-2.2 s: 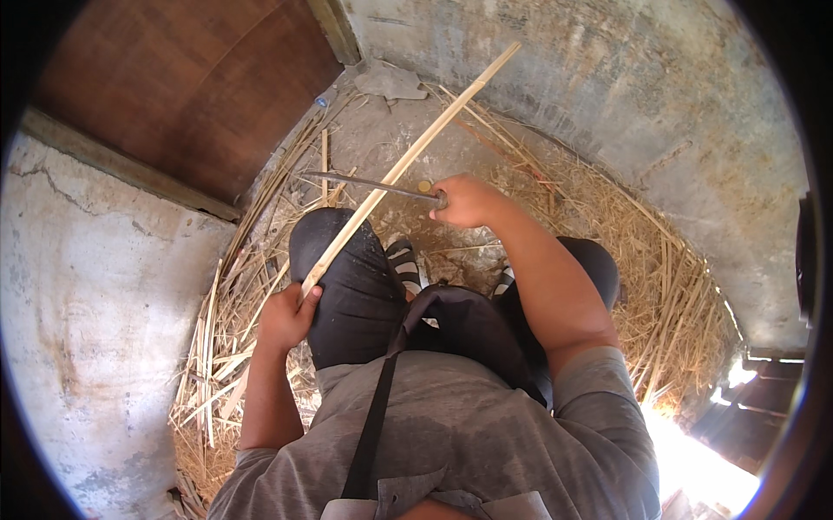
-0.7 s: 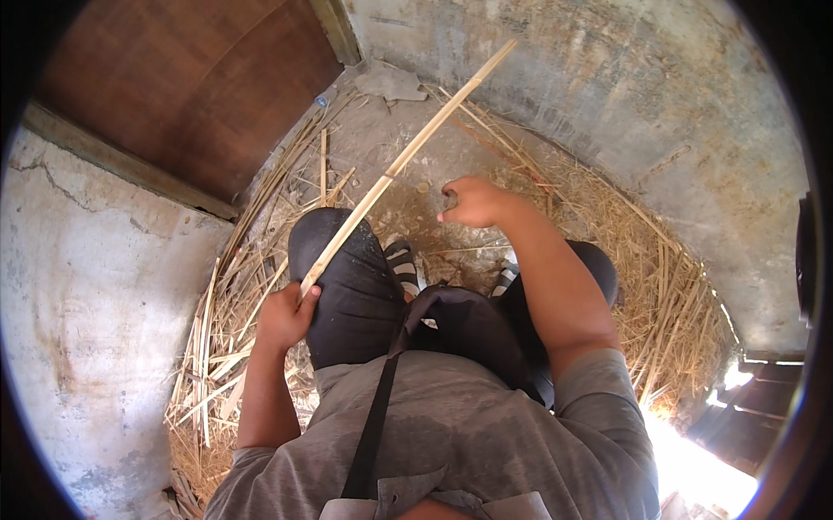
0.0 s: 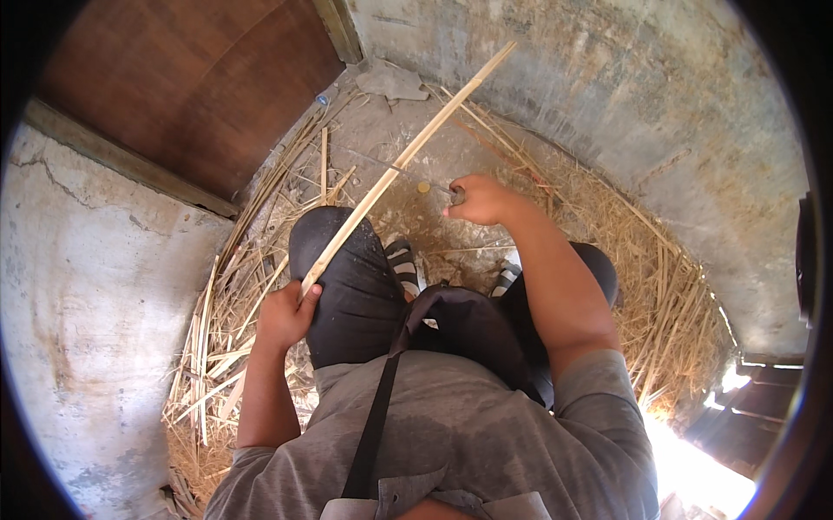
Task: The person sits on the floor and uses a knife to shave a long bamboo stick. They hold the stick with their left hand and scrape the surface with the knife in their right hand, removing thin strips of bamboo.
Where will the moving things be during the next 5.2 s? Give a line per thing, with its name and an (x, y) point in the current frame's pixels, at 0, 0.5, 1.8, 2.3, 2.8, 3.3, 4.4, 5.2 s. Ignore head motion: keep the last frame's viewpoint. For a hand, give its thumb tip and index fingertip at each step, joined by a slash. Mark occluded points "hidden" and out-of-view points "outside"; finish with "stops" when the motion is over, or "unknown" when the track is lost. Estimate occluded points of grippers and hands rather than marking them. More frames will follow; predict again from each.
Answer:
long pale bamboo strip: (385, 181) (386, 178) (387, 178) (388, 181) (390, 186) (374, 210) (382, 220) (382, 212)
long metal knife: (401, 170) (377, 200) (370, 203) (359, 229) (362, 224) (367, 215) (364, 229) (424, 166)
left hand: (320, 287)/(297, 305) (318, 288)/(297, 307) (317, 288)/(298, 305) (316, 290)/(295, 308) (315, 292)/(294, 308) (300, 309)/(294, 332) (307, 310)/(289, 328) (311, 307)/(293, 322)
right hand: (448, 214)/(454, 193) (433, 228)/(435, 205) (431, 234)/(430, 209) (420, 244)/(420, 219) (423, 240)/(424, 215) (432, 231)/(435, 209) (430, 247)/(431, 220) (452, 209)/(460, 186)

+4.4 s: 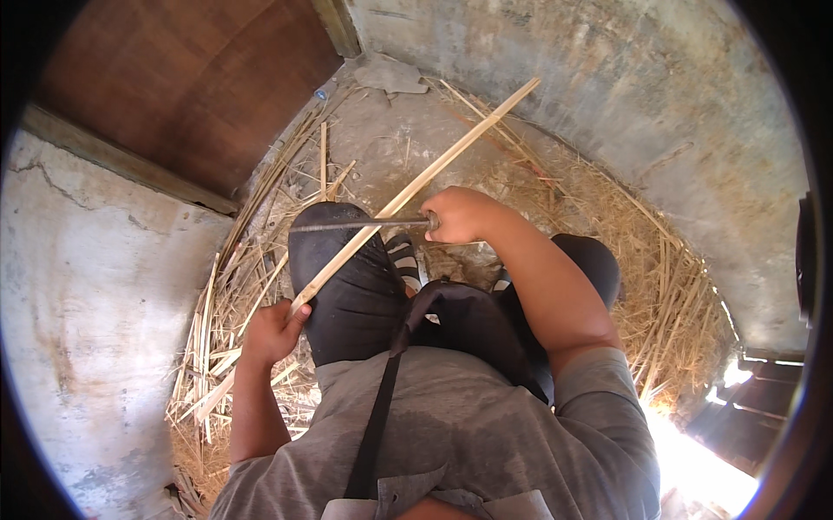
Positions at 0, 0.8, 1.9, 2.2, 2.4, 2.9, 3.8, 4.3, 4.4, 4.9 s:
long pale bamboo strip: (384, 214) (384, 206) (384, 196) (380, 192) (383, 191) (384, 202) (383, 204) (385, 201) (384, 200) (383, 192)
long metal knife: (366, 224) (426, 159) (368, 211) (429, 134) (379, 195) (407, 170) (394, 185) (375, 198) (370, 203) (411, 162)
left hand: (308, 306)/(290, 325) (313, 303)/(294, 318) (316, 295)/(296, 309) (317, 292)/(297, 308) (315, 294)/(296, 307) (309, 296)/(299, 319) (315, 300)/(297, 314) stops
right hand: (432, 242)/(433, 215) (455, 203)/(463, 179) (435, 228)/(435, 204) (460, 187)/(472, 166) (437, 220)/(441, 198) (448, 209)/(453, 187) (440, 218)/(445, 197) (436, 225)/(440, 204) (433, 227)/(436, 205) (447, 201)/(454, 183)

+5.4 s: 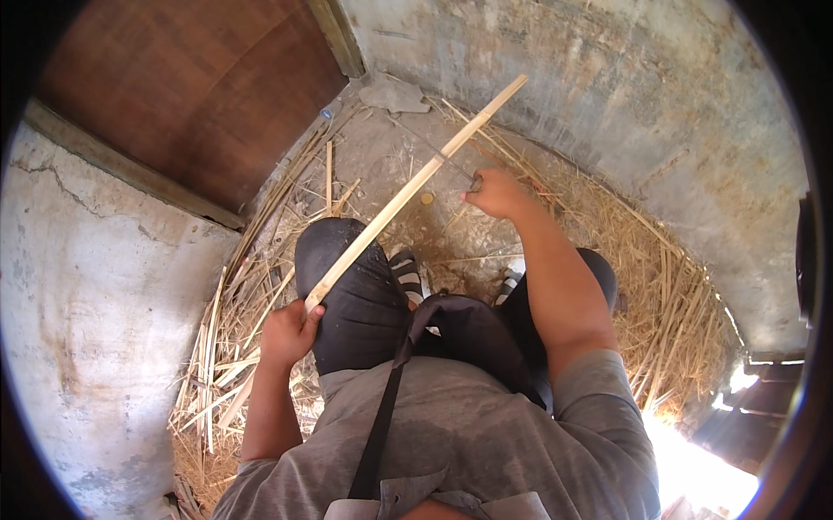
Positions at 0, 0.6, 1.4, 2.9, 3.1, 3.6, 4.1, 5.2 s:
long metal knife: (439, 152) (421, 167) (406, 177) (378, 202) (398, 182) (378, 207) (374, 225) (400, 189)
right hand: (463, 197)/(475, 178) (454, 208)/(461, 190) (449, 215)/(457, 197) (435, 230)/(439, 211) (444, 219)/(449, 201) (436, 231)/(440, 211) (430, 240)/(432, 219) (448, 223)/(453, 205)

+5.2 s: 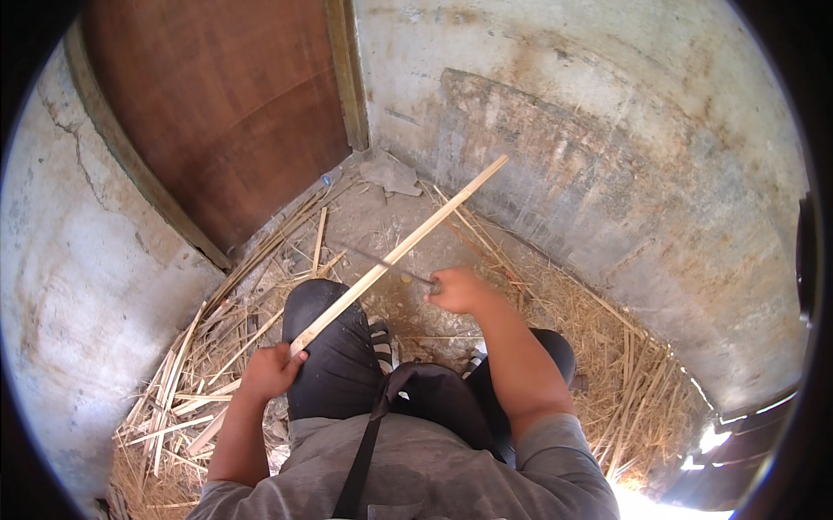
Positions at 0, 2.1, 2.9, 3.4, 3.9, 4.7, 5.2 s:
long pale bamboo strip: (374, 274) (368, 283) (376, 304) (377, 301) (375, 295) stops
long metal knife: (388, 265) (411, 263) (388, 279) (407, 277) (425, 253) (366, 293) (403, 265)
right hand: (427, 301)/(433, 285) (424, 302)/(435, 285) (422, 312)/(432, 294) (426, 308)/(435, 286) (436, 293)/(447, 273) (412, 321)/(417, 301) (426, 302)/(434, 284)

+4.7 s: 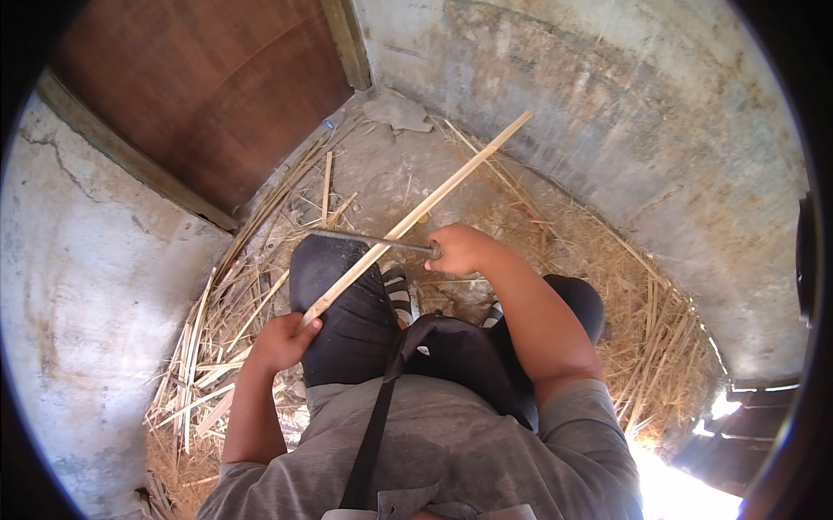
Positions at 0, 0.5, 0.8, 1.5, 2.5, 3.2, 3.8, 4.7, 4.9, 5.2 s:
long metal knife: (379, 240) (419, 207) (407, 219) (421, 208) (405, 222) (412, 214) (437, 193) (422, 201) (392, 214) (424, 202)
right hand: (431, 269)/(435, 246) (445, 247)/(454, 226) (440, 253)/(447, 232) (443, 248)/(453, 228) (436, 258)/(442, 236) (439, 251)/(446, 229) (453, 234)/(467, 214) (447, 241)/(457, 220) (438, 254)/(445, 233) (448, 238)/(458, 218)

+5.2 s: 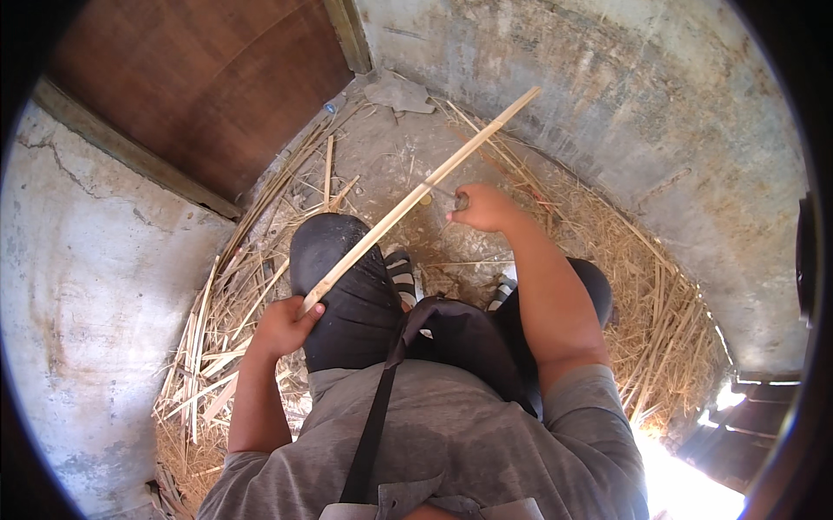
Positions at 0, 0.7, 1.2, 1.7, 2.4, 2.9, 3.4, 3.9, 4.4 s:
long metal knife: (424, 182) (447, 165) (427, 187) (392, 218) (417, 197) (369, 230) (415, 198) (435, 179) (412, 201)
right hand: (450, 218)/(459, 198) (461, 212)/(472, 195) (446, 227)/(457, 209) (435, 242)/(441, 219) (440, 229)/(449, 211) (429, 250)/(433, 229) (444, 234)/(449, 212) (453, 219)/(465, 199) (439, 232)/(447, 212)

